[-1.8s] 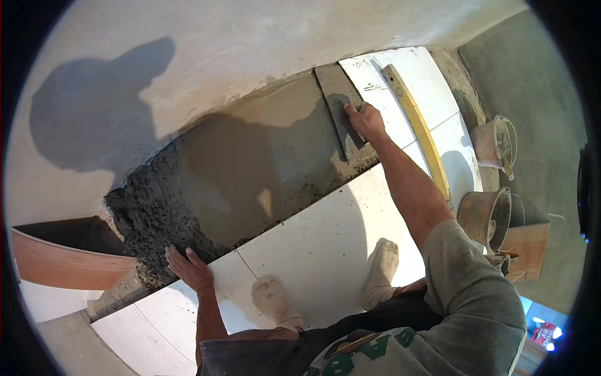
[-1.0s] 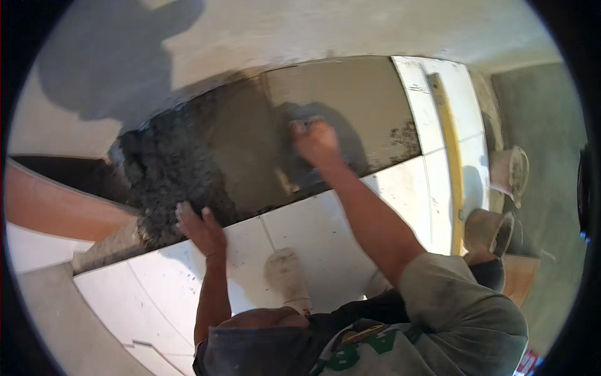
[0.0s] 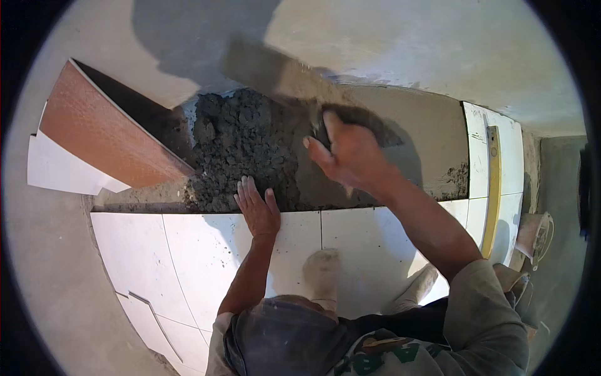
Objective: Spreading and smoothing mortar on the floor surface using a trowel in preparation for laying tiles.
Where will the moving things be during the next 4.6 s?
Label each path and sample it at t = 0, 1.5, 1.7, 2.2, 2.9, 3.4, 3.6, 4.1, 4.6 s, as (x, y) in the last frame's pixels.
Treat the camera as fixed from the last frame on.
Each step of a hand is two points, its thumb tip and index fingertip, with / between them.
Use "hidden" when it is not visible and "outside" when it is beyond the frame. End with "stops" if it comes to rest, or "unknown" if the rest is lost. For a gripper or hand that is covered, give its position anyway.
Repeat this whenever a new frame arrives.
rectangular mortar trowel: (315, 97) (296, 166) (374, 180) (491, 204) (463, 184) (460, 159) (455, 152) (458, 153) (454, 155)
left hand: (271, 191)/(252, 178) (257, 193)/(238, 181) (259, 189)/(240, 177) (259, 180)/(241, 164) (277, 121)/(269, 98) (271, 167)/(263, 152) (258, 170)/(254, 155) (232, 171)/(235, 157) (255, 166)/(254, 155)
right hand: (313, 143)/(331, 131) (285, 162)/(292, 176) (366, 173)/(367, 183) (474, 220)/(481, 221) (469, 183)/(467, 192) (458, 154)/(457, 164) (454, 149)/(454, 158) (453, 133)/(451, 142) (455, 150)/(452, 159)

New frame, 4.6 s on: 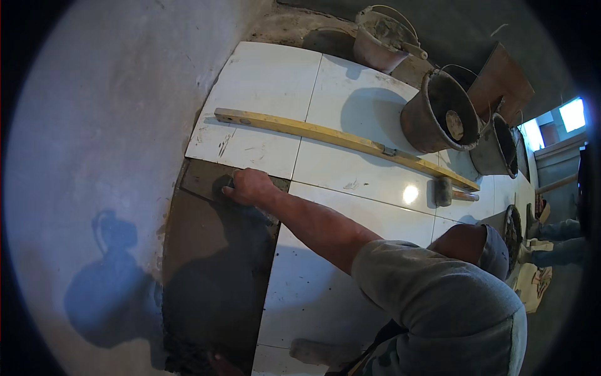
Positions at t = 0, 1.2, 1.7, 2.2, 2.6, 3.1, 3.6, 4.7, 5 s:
rectangular mortar trowel: (232, 190) (224, 193) (215, 234) (223, 194) (225, 193) (222, 226) (211, 288) (221, 347) (223, 344)
left hand: (218, 358)/(212, 353) (211, 353)/(204, 348) (213, 354)/(206, 350) (211, 355)/(205, 352) (212, 357)/(205, 352) (213, 365)/(205, 360) (213, 369)/(205, 363) (232, 370)/(225, 370) (232, 369)/(226, 369)
right hand: (224, 192)/(240, 188) (232, 201)/(238, 198) (223, 240)/(225, 234) (230, 199)/(235, 190) (232, 192)/(240, 183) (228, 231)/(235, 223) (217, 297)/(221, 286) (215, 355)/(229, 346) (217, 350)/(228, 339)

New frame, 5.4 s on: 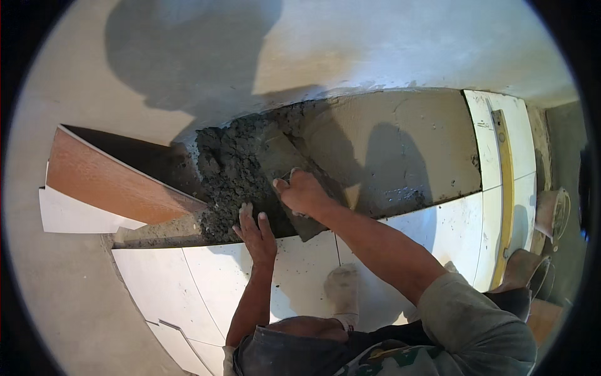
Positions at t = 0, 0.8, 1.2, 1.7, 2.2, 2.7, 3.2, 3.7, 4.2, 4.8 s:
rectangular mortar trowel: (292, 183) (407, 162) (500, 186) (491, 173) (444, 153) (452, 143) (462, 145) (458, 143) (442, 143) (454, 142)
left hand: (261, 215)/(250, 205) (258, 202)/(246, 191) unknown
right hand: (279, 183)/(295, 186) (412, 177)/(418, 164) (494, 212)/(502, 203) (494, 182)/(492, 186) (441, 162)/(446, 163) (448, 148)/(452, 149) (459, 144)/(459, 150) (456, 146)/(459, 144) (445, 152)/(445, 151) (456, 153)/(457, 154)

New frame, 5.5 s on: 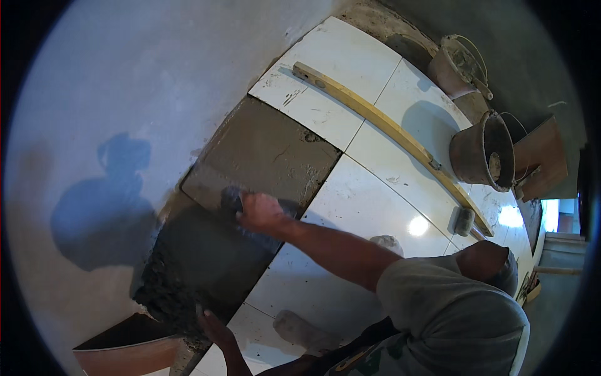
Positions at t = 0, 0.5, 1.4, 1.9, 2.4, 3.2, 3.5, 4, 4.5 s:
rectangular mortar trowel: (234, 206) (243, 192) (247, 182) (208, 252) (233, 204) (235, 227) (227, 266) (228, 291) (229, 300)
left hand: (206, 312)/(199, 306) (206, 312)/(200, 307) (209, 320)/(203, 313) (207, 321)/(201, 315) (201, 316)/(195, 308) (189, 350)/(192, 349) (182, 354)/(170, 348) (149, 304)/(146, 296) (146, 310)/(146, 301)
right hand: (241, 213)/(248, 200) (250, 196)/(257, 188) (253, 184)/(266, 178) (214, 264)/(219, 251) (237, 212)/(244, 199) (232, 230)/(243, 218) (226, 281)/(235, 271) (226, 305)/(238, 293) (227, 316)/(240, 305)

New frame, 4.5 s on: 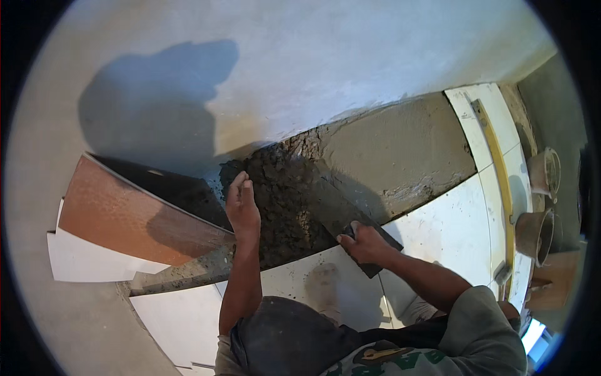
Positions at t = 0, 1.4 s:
rectangular mortar trowel: (352, 226) (376, 205)
left hand: (247, 183)/(244, 175) (264, 170)/(264, 161)
right hand: (342, 239)/(355, 236) (372, 219)/(380, 222)

